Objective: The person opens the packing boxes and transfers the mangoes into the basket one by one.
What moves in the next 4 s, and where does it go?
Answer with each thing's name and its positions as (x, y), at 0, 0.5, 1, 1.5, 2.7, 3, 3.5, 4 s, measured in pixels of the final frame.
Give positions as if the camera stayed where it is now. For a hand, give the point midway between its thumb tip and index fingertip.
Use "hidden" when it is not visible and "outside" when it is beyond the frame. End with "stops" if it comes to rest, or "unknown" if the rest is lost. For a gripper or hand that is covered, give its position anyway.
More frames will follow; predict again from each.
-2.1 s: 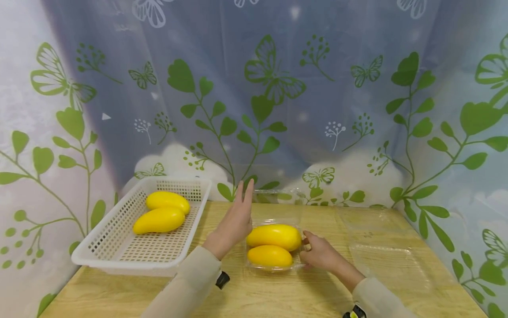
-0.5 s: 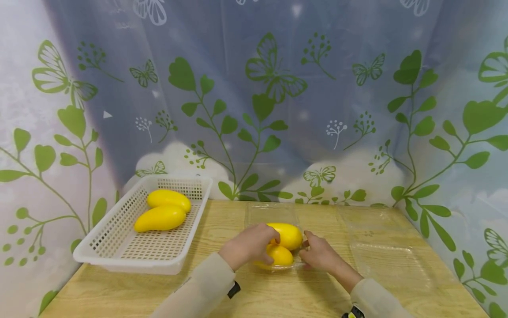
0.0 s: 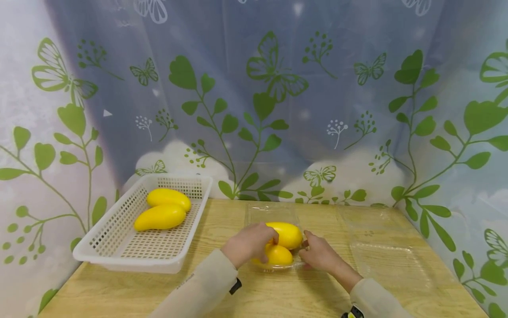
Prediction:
left hand: (271, 250) (275, 251) (279, 251) (281, 252) (273, 237) (277, 246) (280, 251) (280, 251)

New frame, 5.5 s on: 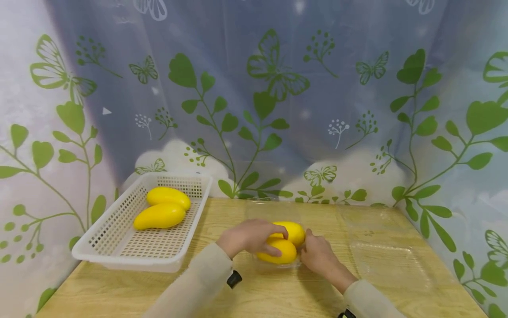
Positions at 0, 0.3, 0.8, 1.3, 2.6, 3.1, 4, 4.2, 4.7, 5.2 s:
small orange-yellow mango: (276, 252) (275, 249) (274, 246) (269, 244) (251, 224) (242, 217) (216, 201) (211, 199) (200, 193) (193, 191)
left hand: (283, 244) (281, 241) (277, 239) (274, 238) (255, 216) (247, 211) (221, 197) (216, 195) (206, 190) (200, 187)

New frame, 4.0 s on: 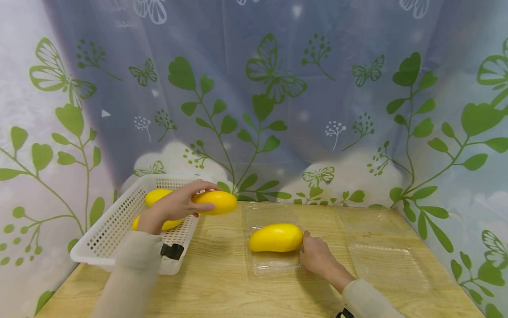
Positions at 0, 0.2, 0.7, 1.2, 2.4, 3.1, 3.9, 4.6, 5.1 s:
small orange-yellow mango: (215, 202) (210, 201) (199, 195) (192, 193) (183, 200) (183, 215) (184, 218) stops
left hand: (220, 199) (215, 197) (205, 191) (199, 189) (194, 195) (193, 211) (197, 207) (205, 192) (227, 201)

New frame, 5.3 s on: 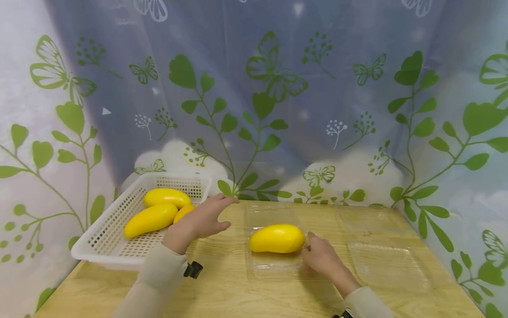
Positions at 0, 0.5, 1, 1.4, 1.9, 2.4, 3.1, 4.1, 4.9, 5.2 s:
left hand: (237, 210) (258, 221) (268, 225) (271, 226) (269, 228) (272, 234) (273, 236) (278, 238) stops

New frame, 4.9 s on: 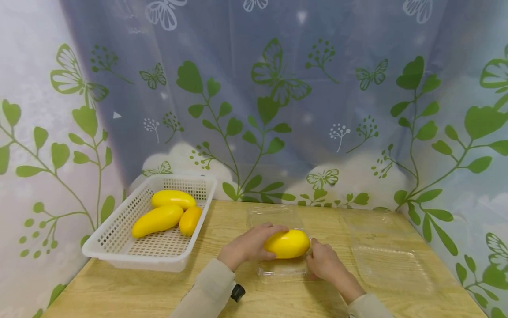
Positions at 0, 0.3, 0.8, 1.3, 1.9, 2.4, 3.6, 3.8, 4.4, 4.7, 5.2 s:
large yellow mango: (284, 244) (285, 243) (286, 238) (281, 232) (276, 230) (271, 226) (262, 219) (260, 217) (256, 215) stops
left hand: (282, 239) (282, 238) (282, 234) (276, 229) (270, 226) (265, 222) (258, 216) (256, 215) (253, 213) stops

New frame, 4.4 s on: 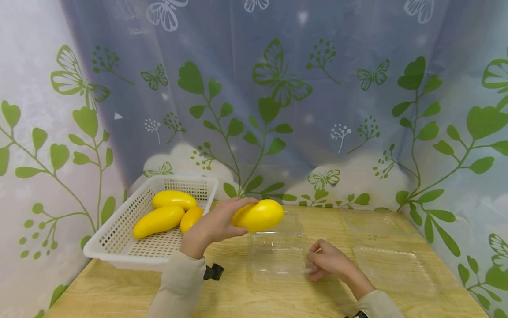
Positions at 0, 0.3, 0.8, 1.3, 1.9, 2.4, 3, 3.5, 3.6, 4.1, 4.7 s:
large yellow mango: (257, 216) (257, 215) (254, 214) (244, 217) (237, 214) (229, 214) (212, 211) (191, 205) (185, 203) (169, 204) (160, 214)
left hand: (254, 213) (253, 213) (251, 212) (241, 214) (234, 212) (226, 211) (209, 209) (191, 204) (187, 202) (173, 202) (164, 207)

